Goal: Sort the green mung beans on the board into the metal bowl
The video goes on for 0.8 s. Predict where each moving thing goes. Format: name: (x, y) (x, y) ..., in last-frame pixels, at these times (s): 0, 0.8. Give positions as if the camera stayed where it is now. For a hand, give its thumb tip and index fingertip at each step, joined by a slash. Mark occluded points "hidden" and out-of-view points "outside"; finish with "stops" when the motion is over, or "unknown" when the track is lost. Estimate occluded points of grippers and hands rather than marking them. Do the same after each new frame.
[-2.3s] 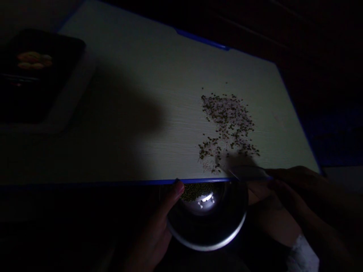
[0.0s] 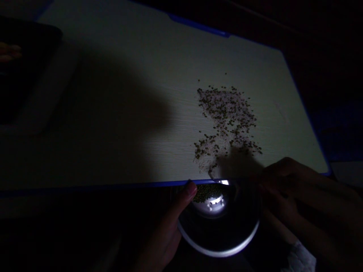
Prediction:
metal spoon: (236, 181) (228, 171)
left hand: (193, 181)/(186, 153) (190, 181)/(191, 160)
right hand: (263, 190)/(251, 190) (259, 183)/(248, 185)

